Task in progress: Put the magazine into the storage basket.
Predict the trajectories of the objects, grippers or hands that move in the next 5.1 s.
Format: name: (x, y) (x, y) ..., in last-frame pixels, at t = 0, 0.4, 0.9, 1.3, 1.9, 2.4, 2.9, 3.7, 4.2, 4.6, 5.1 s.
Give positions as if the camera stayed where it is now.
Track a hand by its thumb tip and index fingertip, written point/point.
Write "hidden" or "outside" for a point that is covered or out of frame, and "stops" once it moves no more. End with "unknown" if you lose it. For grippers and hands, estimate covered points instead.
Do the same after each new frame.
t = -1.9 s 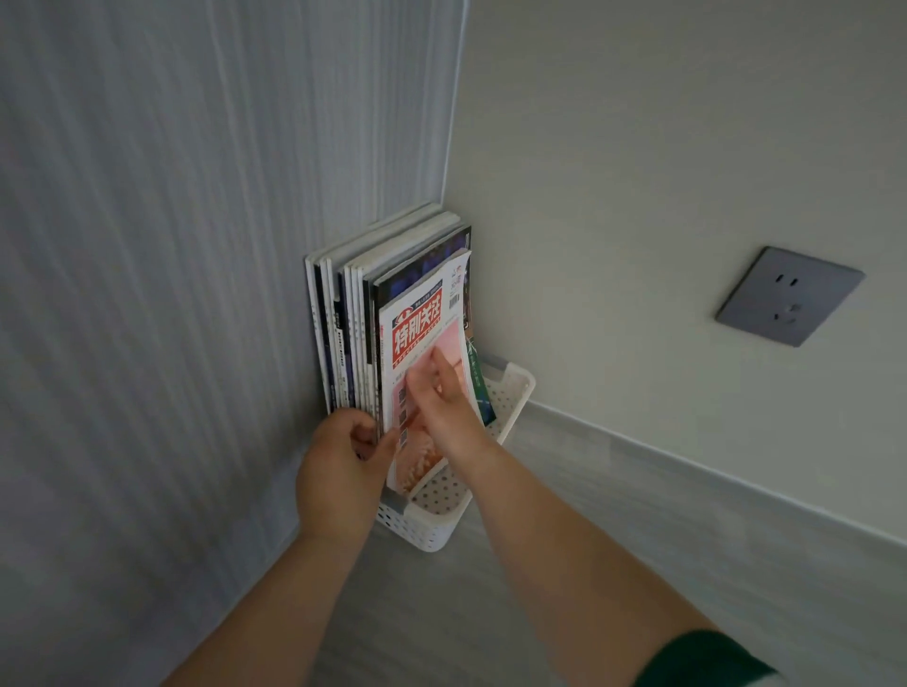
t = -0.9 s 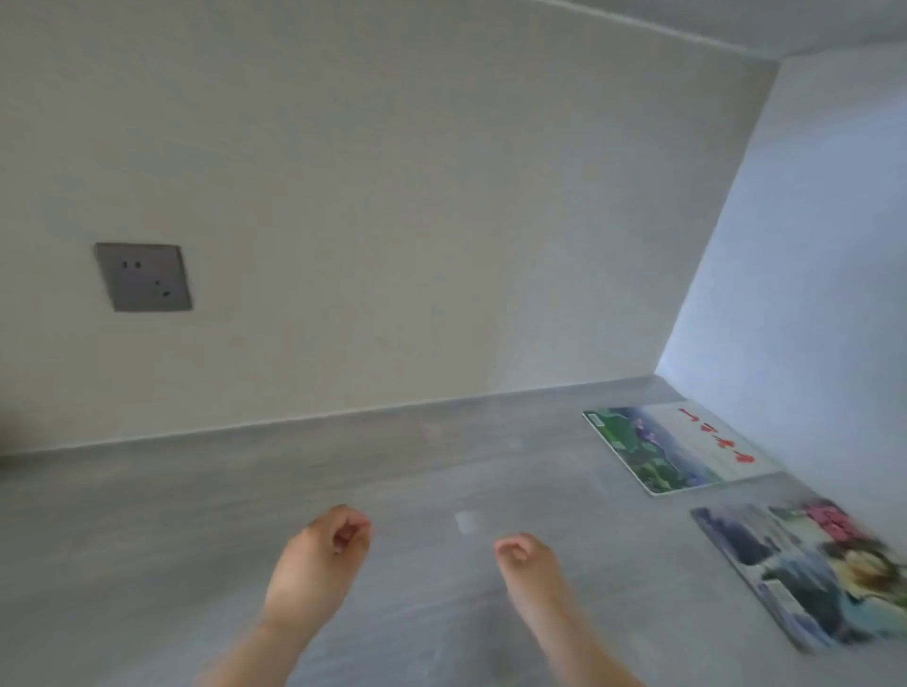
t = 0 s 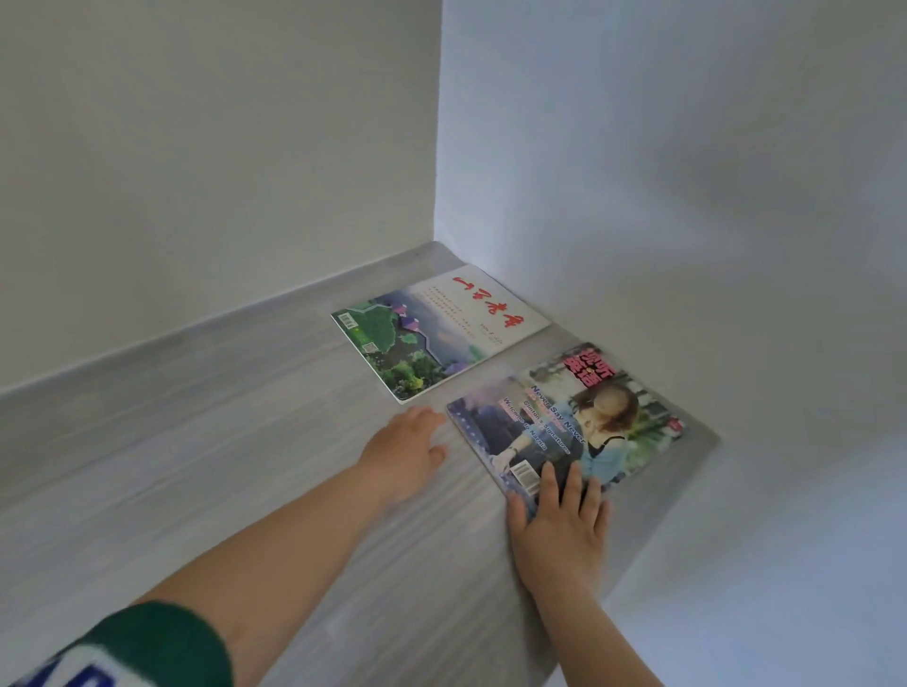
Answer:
magazine with woman on cover: (567, 426) (567, 428) (511, 412) (199, 415) hidden hidden hidden hidden hidden hidden hidden
left hand: (443, 439)/(442, 409) (484, 431)/(466, 390) (430, 449)/(426, 428) (38, 552)/outside unknown
right hand: (516, 485)/(552, 453) (512, 485)/(551, 451) (512, 489)/(550, 454) (292, 435)/(284, 410) unknown

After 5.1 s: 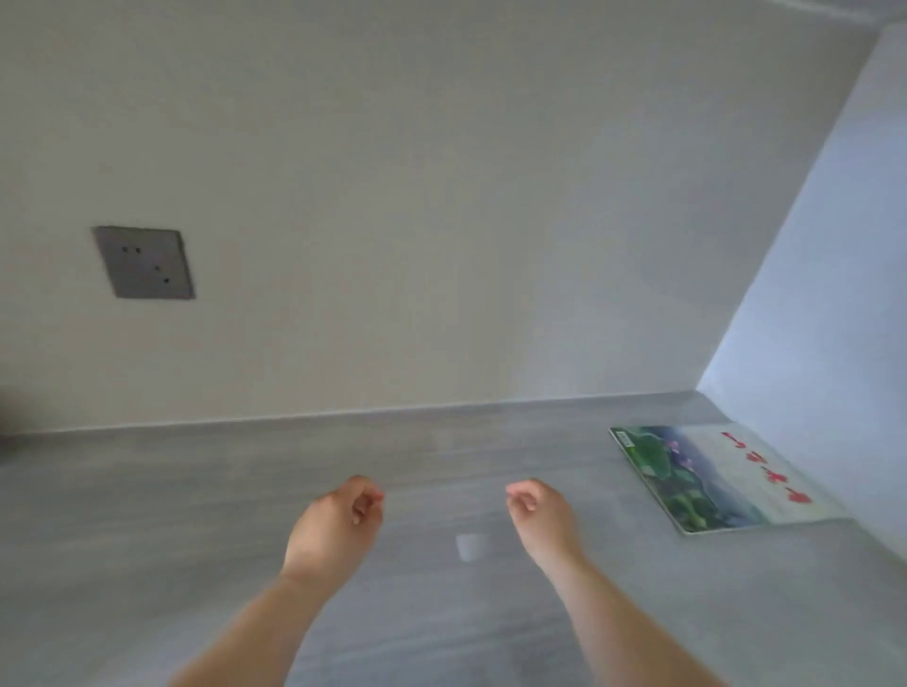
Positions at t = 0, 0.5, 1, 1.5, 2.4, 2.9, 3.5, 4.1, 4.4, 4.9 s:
green landscape magazine with red calligraphy: (720, 475) (720, 475) (725, 474) (685, 454) (83, 427) outside outside outside outside outside
left hand: (377, 505)/(383, 499) (582, 485)/(585, 485) (644, 448)/(624, 424) (613, 443)/(618, 449) outside outside outside outside outside outside
right hand: (511, 501)/(503, 492) (690, 520)/(702, 500) (685, 523)/(699, 502) (698, 524)/(700, 509) (258, 432)/(229, 407) outside outside outside outside outside

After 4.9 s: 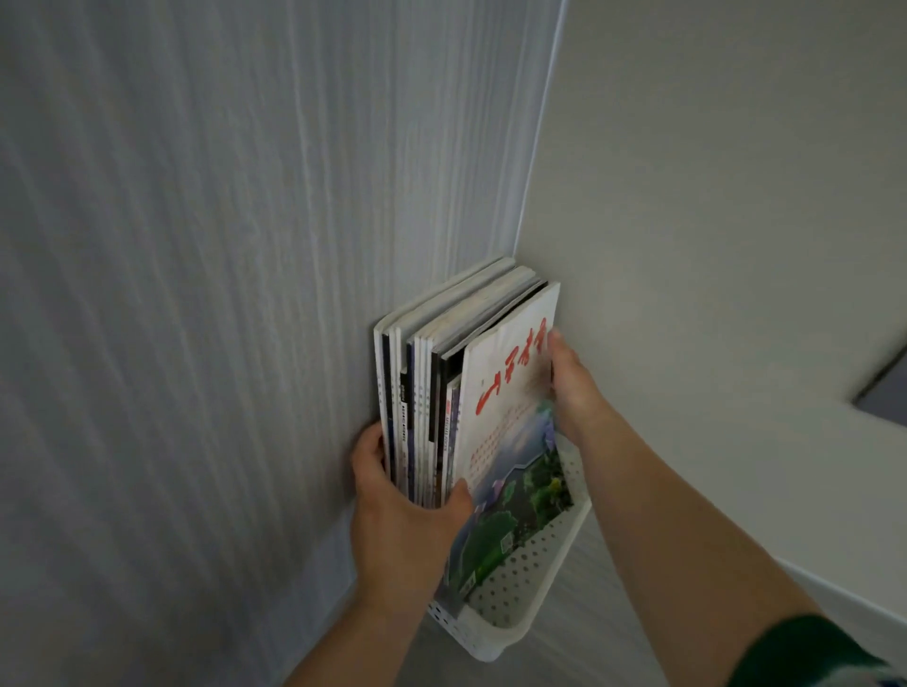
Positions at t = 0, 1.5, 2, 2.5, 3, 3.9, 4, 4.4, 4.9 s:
green landscape magazine with red calligraphy: (507, 436) (469, 495) (452, 534) outside outside outside outside outside outside
white perforated storage basket: (510, 578) (481, 655) outside outside outside outside outside outside outside
left hand: (466, 486)/(401, 424) (361, 640)/(368, 665) (326, 675)/outside outside outside outside outside outside outside
right hand: (540, 329)/(509, 352) (490, 465)/(505, 440) (477, 498)/(490, 469) (354, 645)/(392, 585) outside/(337, 659) outside outside outside outside

